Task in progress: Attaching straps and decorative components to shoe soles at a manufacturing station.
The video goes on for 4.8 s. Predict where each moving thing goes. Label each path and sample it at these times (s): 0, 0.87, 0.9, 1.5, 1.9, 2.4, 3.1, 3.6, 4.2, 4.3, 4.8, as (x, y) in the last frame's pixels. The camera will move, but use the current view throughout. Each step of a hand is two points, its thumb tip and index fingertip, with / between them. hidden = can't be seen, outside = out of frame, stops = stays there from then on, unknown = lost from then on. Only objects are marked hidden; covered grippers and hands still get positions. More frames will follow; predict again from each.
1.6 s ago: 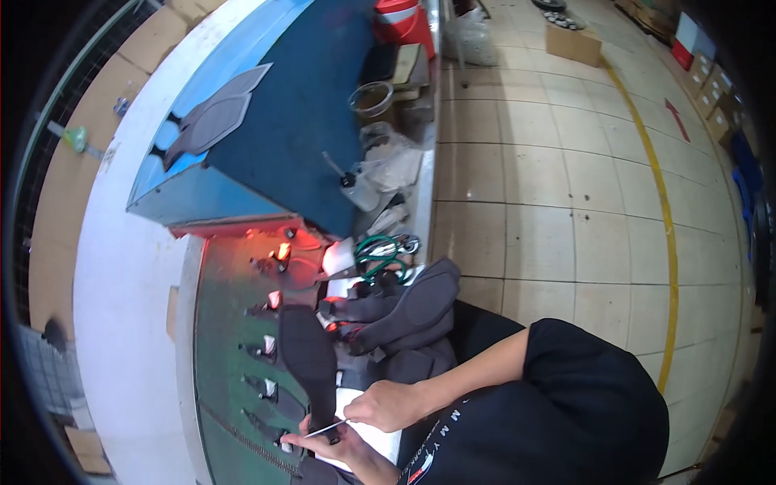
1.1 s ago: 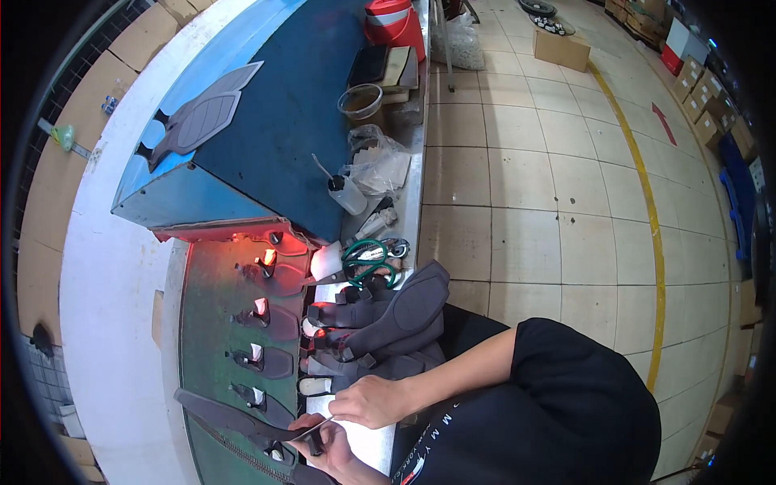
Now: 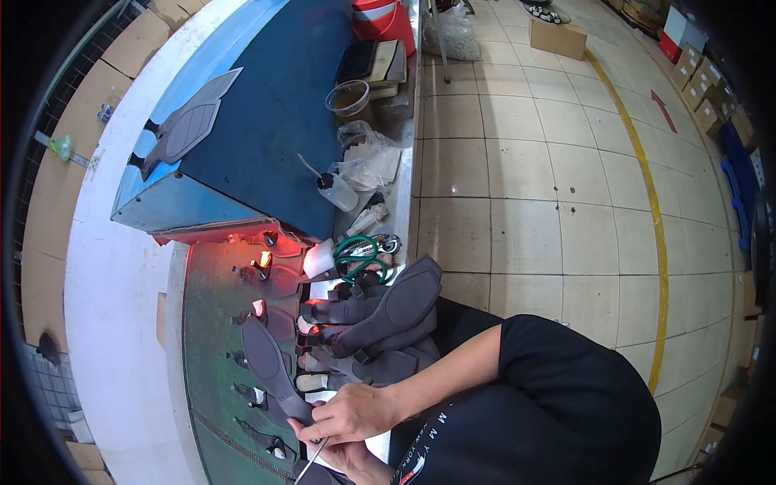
metal awl with wooden handle: (318, 451) (363, 445) (359, 452) outside (343, 457) (326, 388) hidden hidden hidden hidden hidden
dark sole with attached heel: (270, 369) (322, 479) (322, 484) outside outside stops
dark square-toe shoe sole: (263, 439) (263, 439) (263, 439) (263, 439) (263, 439) (263, 439) (263, 439) (263, 439) (246, 434) (230, 443) (279, 434)
small black shoe heel: (275, 449) (275, 449) (275, 449) (275, 449) (275, 449) (275, 449) (275, 449) (266, 444) (247, 450) (232, 457) (292, 457)
left hand: (299, 429)/(290, 407) outside outside outside outside outside (277, 439)/(264, 454) (270, 430)/(258, 443) (249, 440)/(241, 446) (238, 450)/(234, 455) (293, 461)/(291, 451)
right hand: (329, 444)/(304, 432) (344, 462)/(339, 460) (341, 465)/(335, 464) outside (332, 472)/(336, 470) (342, 382)/(311, 386) (344, 399)/(335, 390) (343, 400)/(343, 392) (340, 403)/(329, 392) (337, 401)/(322, 389) (305, 450)/(288, 420)

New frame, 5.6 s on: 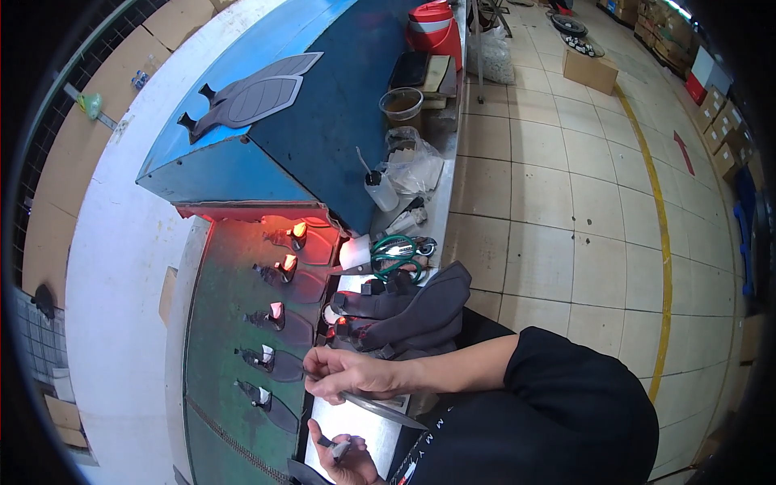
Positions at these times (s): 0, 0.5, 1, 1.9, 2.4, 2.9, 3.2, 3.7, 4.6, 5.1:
dark square-toe shoe sole: (373, 407) (410, 405) (439, 437) (351, 471) (344, 468) (348, 469) (351, 469) (354, 462) (362, 456) (344, 456)
small black shoe heel: (336, 446) (360, 467) outside (343, 480) (335, 478) (346, 478) (350, 480) (346, 462) (348, 456) (334, 464)
left hand: (326, 443)/(313, 419) (349, 477)/(346, 455) outside/(323, 459) (365, 473)/(346, 463) (360, 471)/(341, 463) (370, 471)/(348, 465) (377, 474)/(354, 468) (372, 463)/(352, 447) (370, 455)/(353, 440) (353, 461)/(341, 446)
right hand: (318, 393)/(311, 376) (335, 398)/(325, 382) (373, 428)/(358, 418) (385, 447)/(355, 451) (376, 447)/(348, 450) (375, 454)/(349, 457) (379, 456)/(355, 458) (374, 446)/(359, 447) (389, 443)/(371, 447) (374, 451)/(362, 452)

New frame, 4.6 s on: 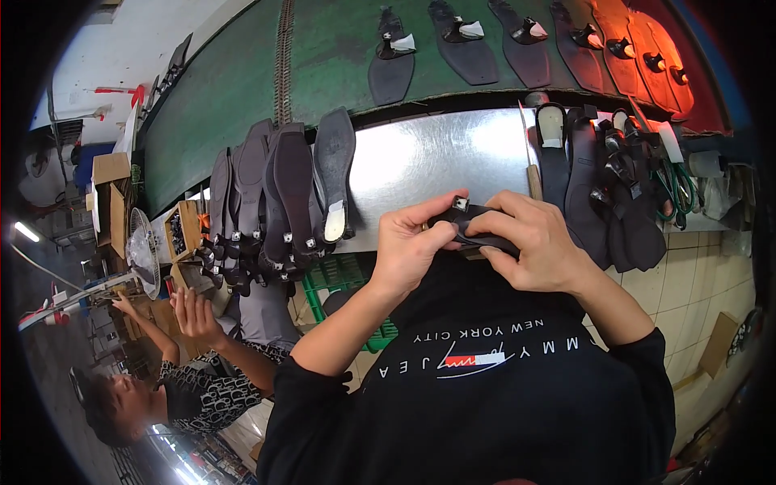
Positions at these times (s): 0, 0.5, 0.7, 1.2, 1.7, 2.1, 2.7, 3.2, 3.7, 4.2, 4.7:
metal awl with wooden handle: (531, 167) (531, 167) (531, 167) (531, 167) (531, 167) (536, 195) (536, 201) (489, 205) (470, 222) (461, 215) (455, 209)
dark square-toe shoe sole: (475, 230) (483, 215) (461, 216) (461, 226) (445, 229) (400, 157) (441, 128) (511, 133) (517, 162) (520, 185) (416, 95)
small black shoe heel: (460, 209) (451, 200) (450, 233) (449, 256) (443, 254) (359, 228) (404, 210) (444, 216) (447, 212) (431, 226) (434, 222)
left hand: (452, 227)/(460, 193) (445, 215)/(453, 183) (440, 207)/(444, 167) (452, 227)/(465, 213) (453, 223)/(451, 224) (344, 204)/(351, 191) (391, 181)/(405, 179) (437, 173)/(452, 174) (393, 170)/(451, 182) (356, 191)/(438, 192) (379, 158)/(425, 176)
right hand: (493, 249)/(482, 232) (485, 241)/(485, 230) (491, 241)/(485, 228) (484, 234)/(484, 210) (472, 232)/(477, 224) (532, 162)/(540, 142) (523, 203)/(506, 166) (496, 218)/(486, 185) (478, 233)/(471, 195) (479, 228)/(478, 226) (471, 228)/(478, 228)

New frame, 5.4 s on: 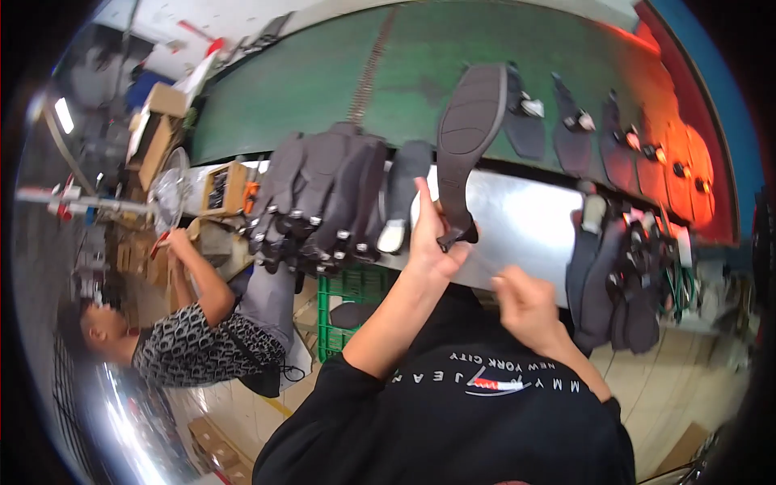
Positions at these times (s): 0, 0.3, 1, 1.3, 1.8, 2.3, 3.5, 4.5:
metal awl with wooden handle: (528, 248) (537, 246) (547, 220) (550, 211) hidden hidden hidden hidden
dark square-toe shoe sole: (464, 143) (327, 157) hidden hidden hidden hidden hidden hidden
dark square-toe shoe sole: (475, 113) (475, 113) (475, 113) (463, 88) (466, 79) (588, 249) (612, 250) (600, 248)
small black shoe heel: (484, 103) (484, 103) (484, 103) (455, 89) (454, 77) (556, 237) (505, 224) (503, 229)
left hand: (420, 183)/(451, 203) (312, 179)/(301, 168) (446, 105)/(427, 76) (443, 88)/(430, 83) (438, 80)/(427, 69) (491, 226)/(496, 208) (474, 211)/(479, 191) (476, 221)/(482, 199)
right hand: (497, 283)/(503, 288) (539, 259)/(540, 265) (547, 241)/(548, 212) (535, 236)/(539, 232) (532, 221)/(538, 209) (567, 257)/(574, 239) (561, 251)/(578, 201) (559, 257)/(576, 211)

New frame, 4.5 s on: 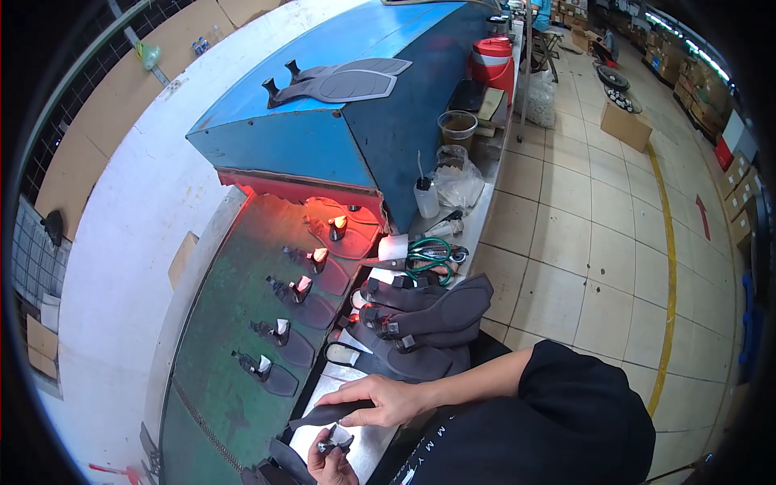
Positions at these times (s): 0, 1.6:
dark square-toe shoe sole: (330, 412) (493, 223)
right hand: (349, 424)/(319, 401) (527, 132)/(459, 129)

